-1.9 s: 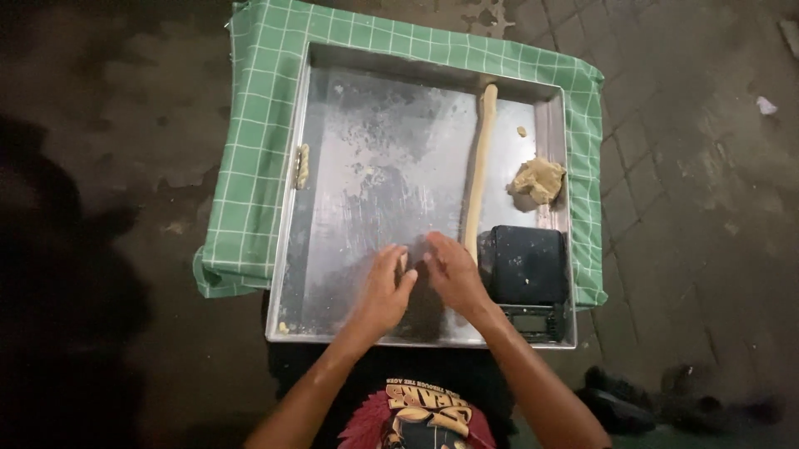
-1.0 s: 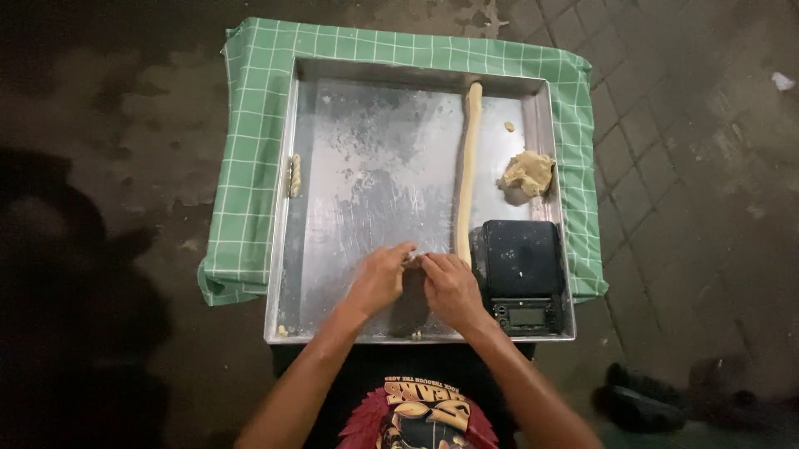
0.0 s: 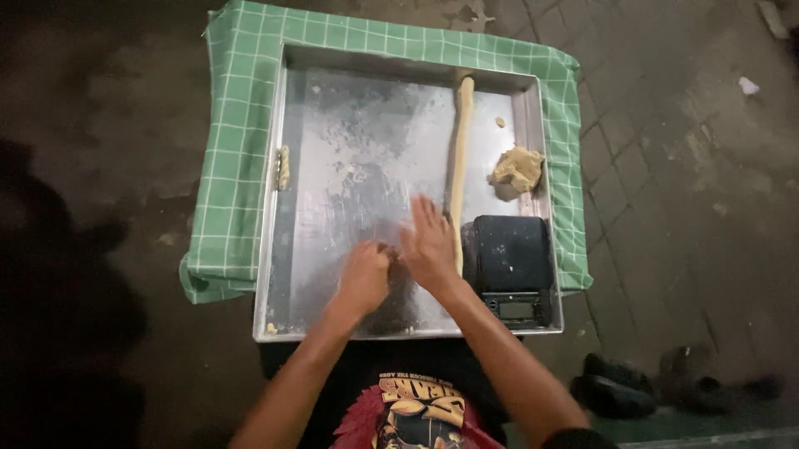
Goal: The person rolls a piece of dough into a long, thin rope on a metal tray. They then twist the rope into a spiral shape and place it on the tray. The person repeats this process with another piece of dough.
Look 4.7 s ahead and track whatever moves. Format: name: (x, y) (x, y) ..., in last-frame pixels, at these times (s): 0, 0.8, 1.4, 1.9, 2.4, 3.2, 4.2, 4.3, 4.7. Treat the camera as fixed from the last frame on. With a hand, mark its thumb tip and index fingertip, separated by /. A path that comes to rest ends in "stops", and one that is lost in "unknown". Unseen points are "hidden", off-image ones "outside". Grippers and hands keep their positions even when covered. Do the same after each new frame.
left hand: (388, 263)/(392, 261) (351, 259)/(358, 242) (357, 261)/(364, 245) (359, 263)/(367, 245) (358, 264)/(364, 244) (363, 260)/(369, 246) (364, 254)/(366, 242) (368, 255)/(371, 242) (368, 249)/(370, 235)
right hand: (400, 227)/(413, 198) (372, 268)/(392, 225) (372, 265)/(392, 219) (379, 200)/(402, 163) (372, 197)/(395, 160) (423, 240)/(423, 233) (369, 223)/(391, 186) (372, 195)/(398, 166) (371, 243)/(388, 204)

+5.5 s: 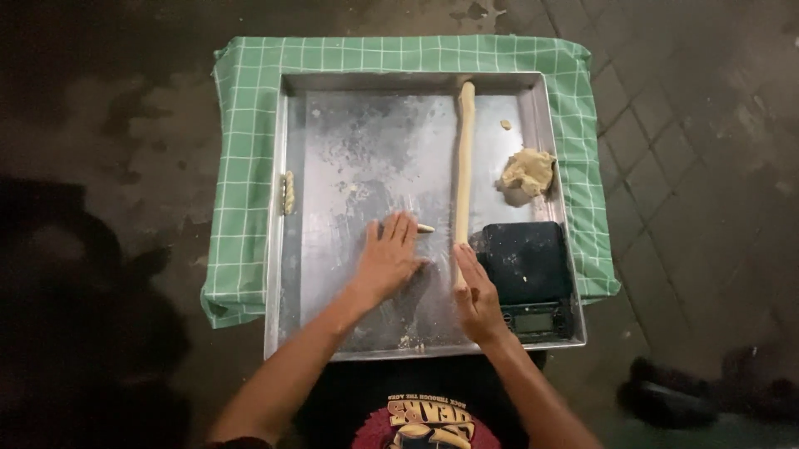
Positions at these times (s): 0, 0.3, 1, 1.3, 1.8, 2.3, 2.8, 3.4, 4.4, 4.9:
small piece of pale dough: (416, 228) (418, 228) (391, 251) (394, 243) (392, 243) (390, 243) (387, 243) hidden (386, 243) (387, 243)
left hand: (426, 262)/(414, 222) (420, 244)/(420, 218) (398, 290)/(401, 257) (400, 288)/(405, 250) (393, 279)/(397, 238) (393, 277)/(394, 234) (402, 275)/(402, 238) (391, 298)/(391, 251) (406, 278)/(402, 245) (385, 298)/(390, 248)
right hand: (460, 286)/(454, 249) (459, 283)/(454, 246) (411, 309)/(415, 264) (371, 301)/(393, 243) (382, 288)/(402, 238) (384, 283)/(404, 237) (375, 286)/(389, 234) (382, 304)/(396, 250) (378, 286)/(392, 237) (380, 296)/(395, 245)

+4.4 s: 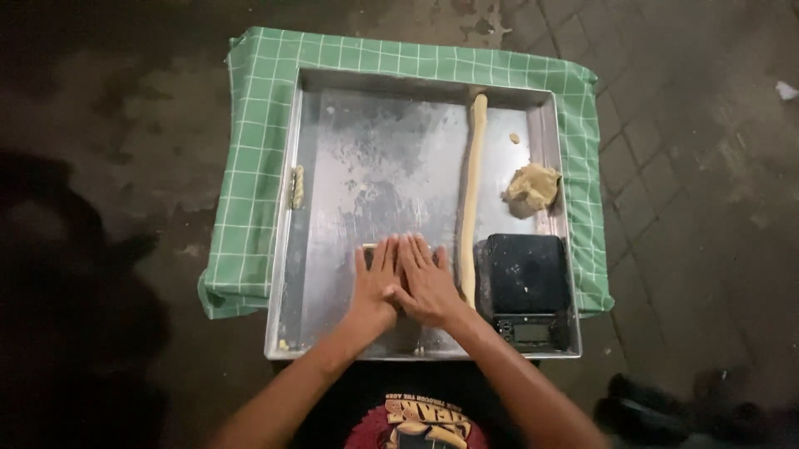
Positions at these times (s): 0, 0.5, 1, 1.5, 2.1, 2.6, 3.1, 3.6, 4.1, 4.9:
left hand: (411, 283)/(408, 249) (388, 301)/(396, 252) (384, 277)/(392, 235) (384, 288)/(389, 240) (393, 303)/(389, 256) (380, 285)/(389, 241) (383, 295)/(389, 249) stops
right hand: (383, 289)/(400, 241) (385, 299)/(401, 249) (382, 278)/(400, 236) (382, 278)/(398, 241) (377, 308)/(395, 255) (378, 288)/(397, 241) (383, 293)/(399, 249) (389, 287)/(408, 243) (384, 281)/(401, 241) (389, 286)/(408, 246)

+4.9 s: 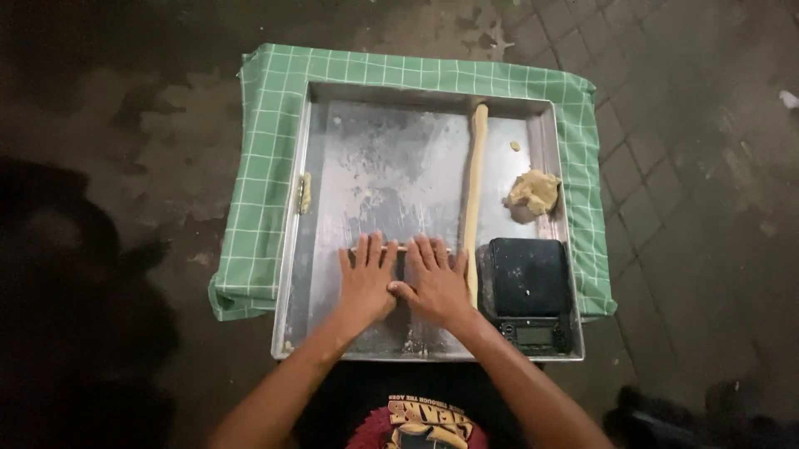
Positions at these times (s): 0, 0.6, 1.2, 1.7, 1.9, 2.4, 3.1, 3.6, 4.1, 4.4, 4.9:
left hand: (390, 290)/(394, 245) (404, 291)/(388, 250) (376, 286)/(383, 245) (374, 297)/(380, 248) (377, 296)/(379, 246) (383, 298)/(379, 248) (399, 297)/(393, 249) (384, 282)/(384, 236) (375, 282)/(375, 239) (374, 295)/(372, 242) (371, 282)/(369, 234)
right hand: (391, 284)/(410, 245) (397, 291)/(412, 249) (363, 291)/(381, 241) (371, 300)/(388, 250) (371, 294)/(390, 244) (380, 297)/(398, 250) (391, 300)/(409, 249) (382, 279)/(400, 235) (373, 291)/(387, 244) (372, 289)/(389, 242) (369, 278)/(381, 236)

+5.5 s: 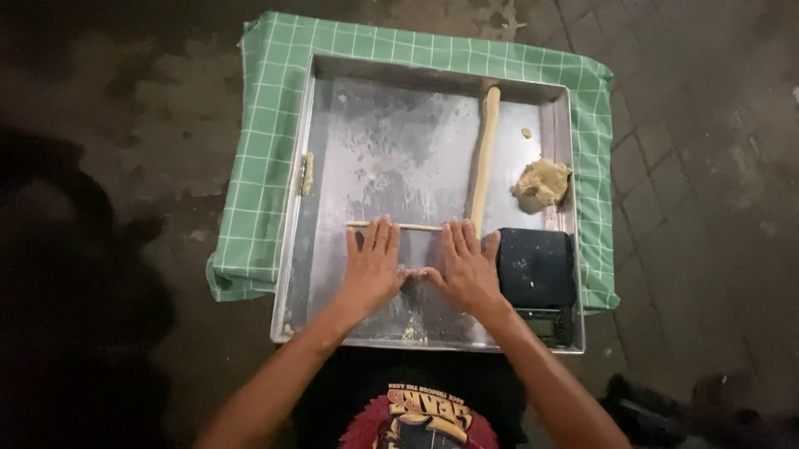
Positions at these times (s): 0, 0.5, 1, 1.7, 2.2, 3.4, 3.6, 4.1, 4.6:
small piece of pale dough: (407, 226) (407, 225) (411, 212) (398, 210) (396, 210) (405, 213) (405, 217) stops
left hand: (412, 273)/(396, 228) (422, 269)/(418, 223) (408, 252)/(415, 214) (372, 256)/(373, 218) (366, 243)/(363, 208) (394, 254)/(397, 212) (403, 256)/(396, 215) (382, 261)/(356, 220) (404, 250)/(399, 208)
right hand: (423, 269)/(445, 230) (427, 254)/(448, 221) (406, 251)/(427, 214) (348, 264)/(363, 208) (350, 251)/(369, 203) (400, 249)/(420, 212) (405, 260)/(422, 223) (434, 269)/(455, 235) (398, 247)/(419, 209)

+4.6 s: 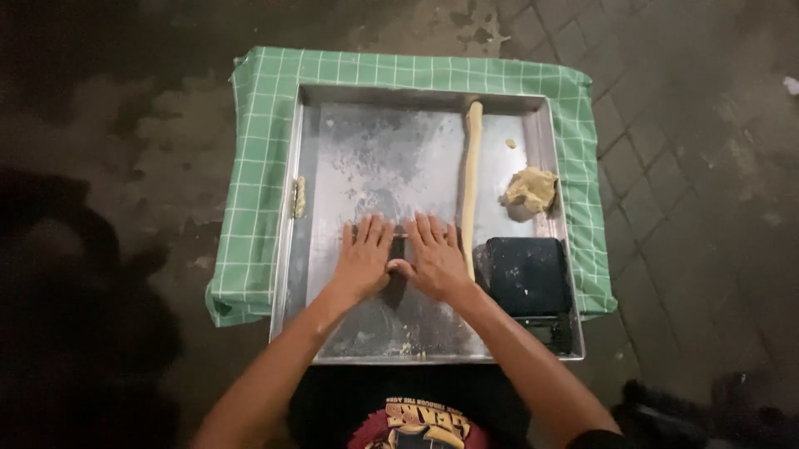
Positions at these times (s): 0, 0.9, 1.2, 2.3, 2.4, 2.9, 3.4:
small piece of pale dough: (399, 236) (400, 244) (399, 237) (402, 263) stops
left hand: (397, 265)/(390, 225) (404, 282)/(379, 239) (376, 260)/(355, 230) (406, 284)/(407, 288) (404, 287)/(405, 289) (394, 275)/(393, 268) (393, 254)/(395, 248)
right hand: (390, 263)/(409, 224) (404, 284)/(423, 242) (433, 260)/(443, 233) (414, 289)/(418, 293) (416, 290)/(416, 294) (418, 303)/(415, 297) (410, 262)/(410, 262)

